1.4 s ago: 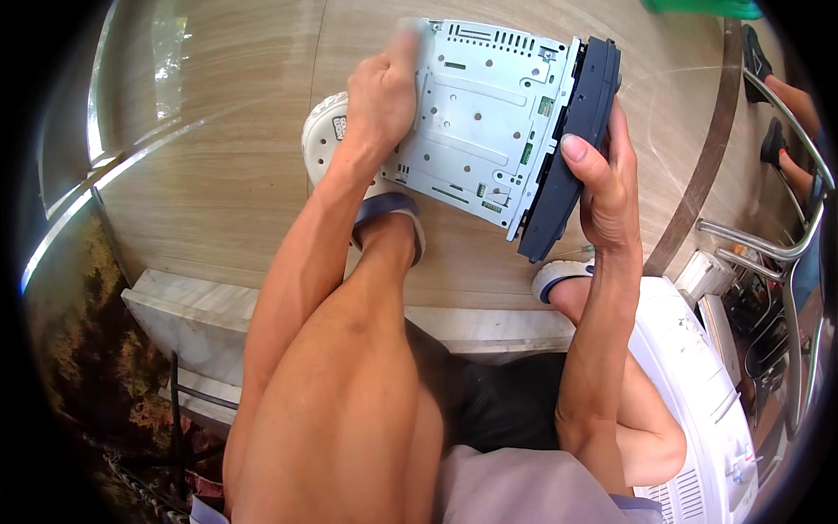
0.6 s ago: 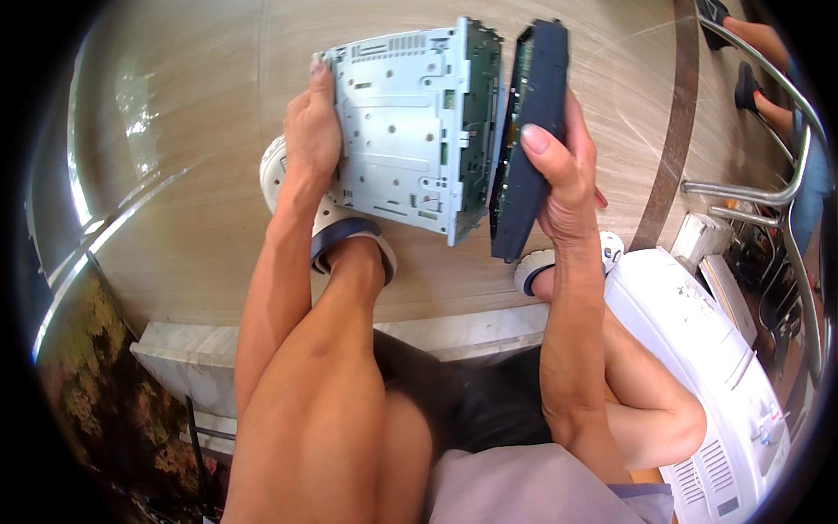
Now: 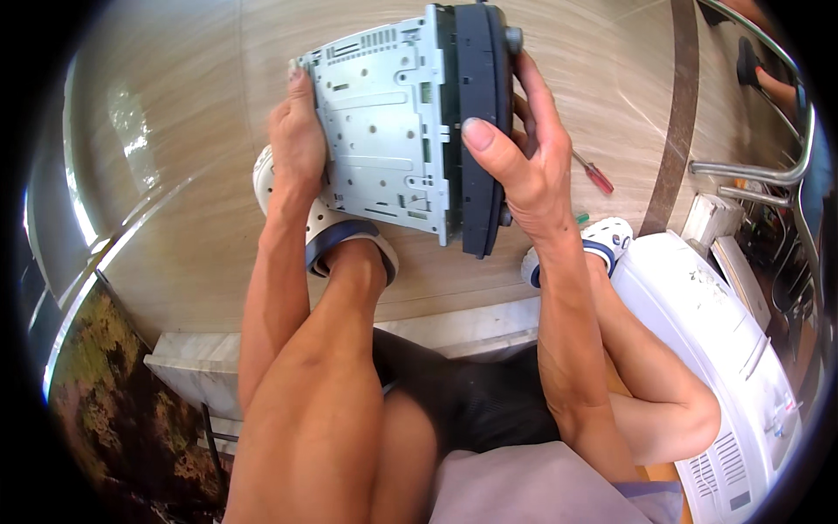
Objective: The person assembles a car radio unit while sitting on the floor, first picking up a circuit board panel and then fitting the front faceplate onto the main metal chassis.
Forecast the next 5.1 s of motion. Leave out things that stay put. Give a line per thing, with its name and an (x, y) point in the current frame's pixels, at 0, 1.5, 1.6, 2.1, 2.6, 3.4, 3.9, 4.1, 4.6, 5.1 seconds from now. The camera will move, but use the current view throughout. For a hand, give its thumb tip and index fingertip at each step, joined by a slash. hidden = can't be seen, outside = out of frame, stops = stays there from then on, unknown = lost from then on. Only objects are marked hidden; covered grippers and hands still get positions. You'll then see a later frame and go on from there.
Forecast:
silver metal radio chassis: (384, 127) (413, 122) (416, 121) (419, 116) stops
black radio faceplate: (486, 124) (493, 128) (496, 126) (498, 126) (504, 123) (505, 123) (498, 123) stops
left hand: (293, 68)/(342, 90) (312, 60)/(346, 95) stops
right hand: (472, 128)/(503, 55) (474, 109)/(522, 54) (483, 106)/(527, 54) (490, 99)/(515, 53) (515, 95)/(505, 51) (520, 109)/(521, 53) (501, 97)/(505, 42) (498, 92)/(500, 40) (505, 92)/(509, 36) (494, 87)/(498, 27)

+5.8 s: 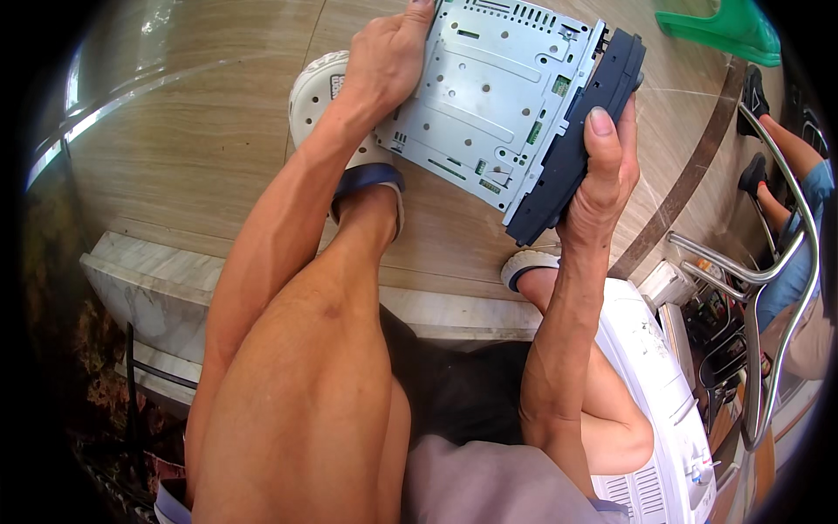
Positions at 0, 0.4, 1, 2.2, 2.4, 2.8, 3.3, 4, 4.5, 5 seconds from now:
silver metal radio chassis: (490, 92) (488, 90) (489, 92) (494, 94) (490, 93) (483, 94) (479, 121) stops
left hand: outside/(420, 28) outside/(421, 28) outside/(421, 26) outside/(424, 48) outside/(422, 47) outside (572, 31)/(555, 36) (571, 45)/(558, 40) (572, 40)/(558, 38) (642, 84)/(591, 36)
right hand: (602, 109)/(598, 67) (605, 106)/(593, 69) (606, 105)/(594, 67) (594, 102)/(608, 71) (595, 100)/(607, 67) (585, 104)/(604, 68) (585, 111)/(601, 78) (583, 109)/(596, 80) (597, 107)/(598, 75) (587, 115)/(607, 78)

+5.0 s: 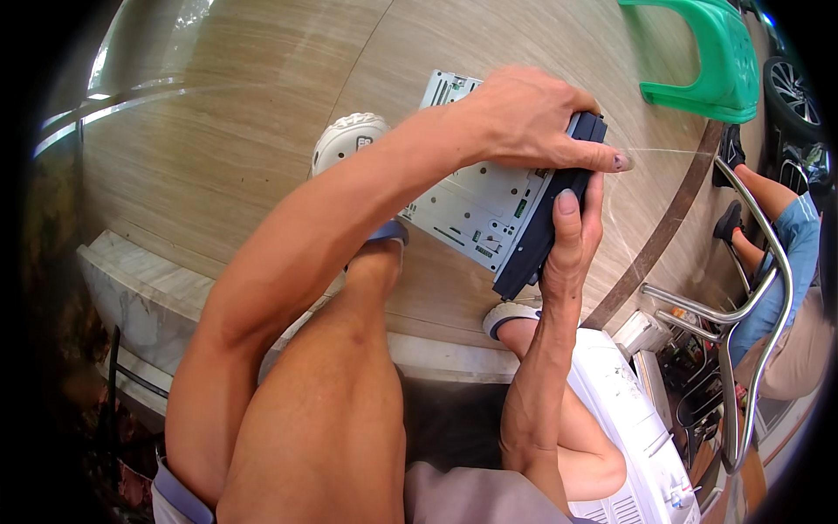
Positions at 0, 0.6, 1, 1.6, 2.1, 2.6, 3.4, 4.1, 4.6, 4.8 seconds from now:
left hand: (617, 163)/(580, 116) (597, 105)/(548, 123) (567, 97)/(528, 117) stops

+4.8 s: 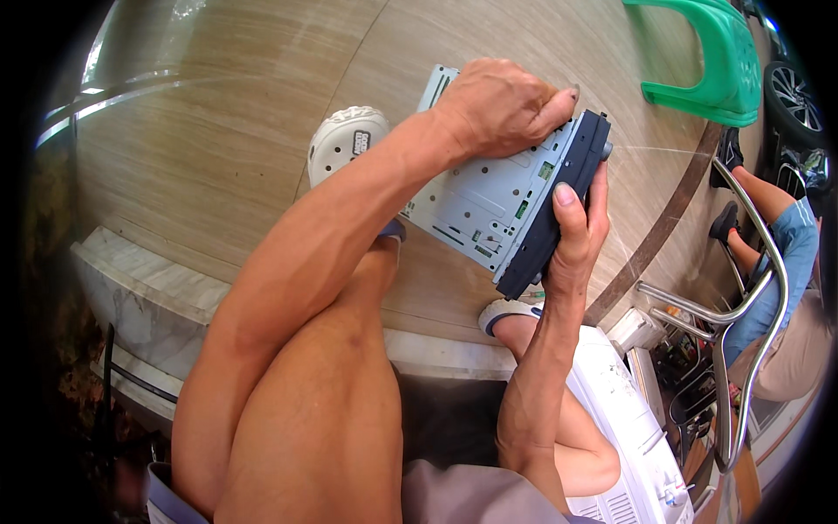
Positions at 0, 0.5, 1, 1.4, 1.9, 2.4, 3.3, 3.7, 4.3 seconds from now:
silver metal radio chassis: (486, 177) (487, 178) (484, 179) (482, 179) (479, 180) (480, 179) (481, 188) (479, 194) (479, 182)
left hand: (570, 97)/(527, 114) (570, 99)/(531, 117) (569, 98)/(530, 113) (572, 99)/(530, 114) (569, 102)/(528, 118) (570, 102)/(533, 118) (615, 155)/(545, 123) (597, 159)/(539, 133) (589, 150)/(543, 132)
right hand: (566, 187)/(587, 144) (564, 188)/(584, 145) (592, 180)/(589, 140) (587, 175)/(588, 139) (580, 176)/(580, 135) (580, 179)/(582, 139) (583, 182)/(591, 141) (578, 181)/(587, 137) (567, 170)/(583, 129)

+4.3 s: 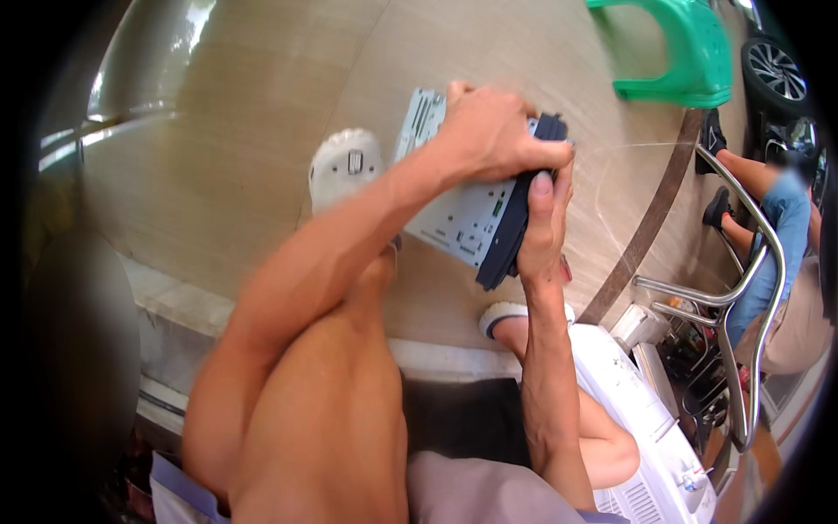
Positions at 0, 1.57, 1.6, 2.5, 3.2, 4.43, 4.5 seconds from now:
silver metal radio chassis: (458, 196) (430, 198) (430, 202) stops
black radio faceplate: (519, 204) (485, 189) (486, 192) (494, 198) (503, 193) (499, 187) (499, 187)
left hand: (551, 155)/(513, 146) (517, 146)/(485, 128) (516, 147)/(485, 129) (537, 140)/(483, 136) (538, 141)/(505, 116) (539, 138)/(501, 112) (537, 134)/(499, 109)
right hand: (531, 175)/(549, 138) (531, 149)/(488, 148) (531, 150)/(486, 150) (545, 151)/(489, 150) (530, 191)/(488, 181) (526, 180)/(495, 170) (527, 180)/(493, 174)

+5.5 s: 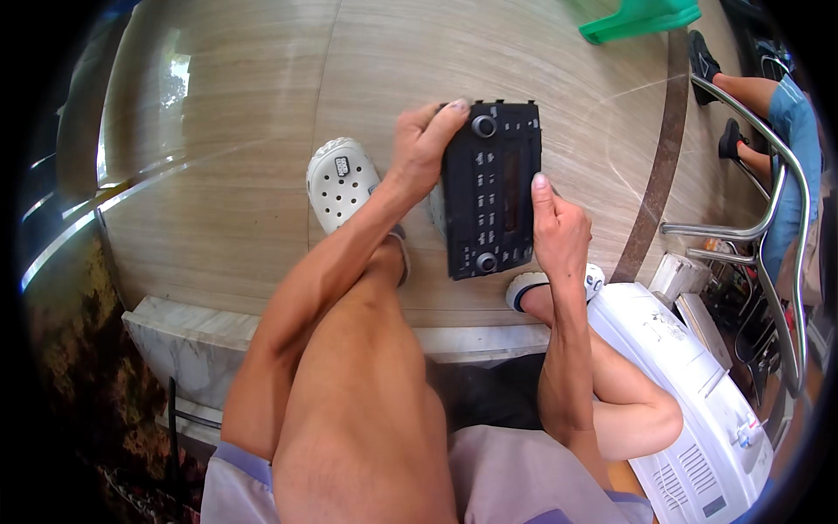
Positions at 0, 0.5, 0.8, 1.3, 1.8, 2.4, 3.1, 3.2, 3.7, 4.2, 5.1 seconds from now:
silver metal radio chassis: (437, 207) (429, 215) (428, 220) (433, 219) (428, 224) (429, 227) (430, 226) (435, 223) (428, 223) (429, 207) (756, 214)
black radio faceplate: (492, 189) (484, 197) (485, 198) (479, 199) (476, 203) (472, 210) (481, 202) (488, 201) (482, 202) (481, 200) (652, 255)
left hand: (461, 104)/(472, 125) (454, 114)/(463, 126) (458, 115)/(467, 132) (458, 119)/(459, 130) (452, 124)/(456, 131) (453, 125)/(459, 128) (455, 127)/(458, 133) (455, 125)/(459, 132) (449, 126)/(452, 135) (446, 124)/(444, 133) unknown
right hand: (543, 172)/(538, 216) (550, 83)/(547, 97) (624, 70)/(557, 98) (583, 57)/(529, 103) (603, 40)/(520, 69) (525, 26)/(486, 87) (542, 224)/(513, 221) (536, 240)/(514, 238) (505, 267)/(504, 248) (500, 270)/(500, 241) (713, 404)/(721, 340)

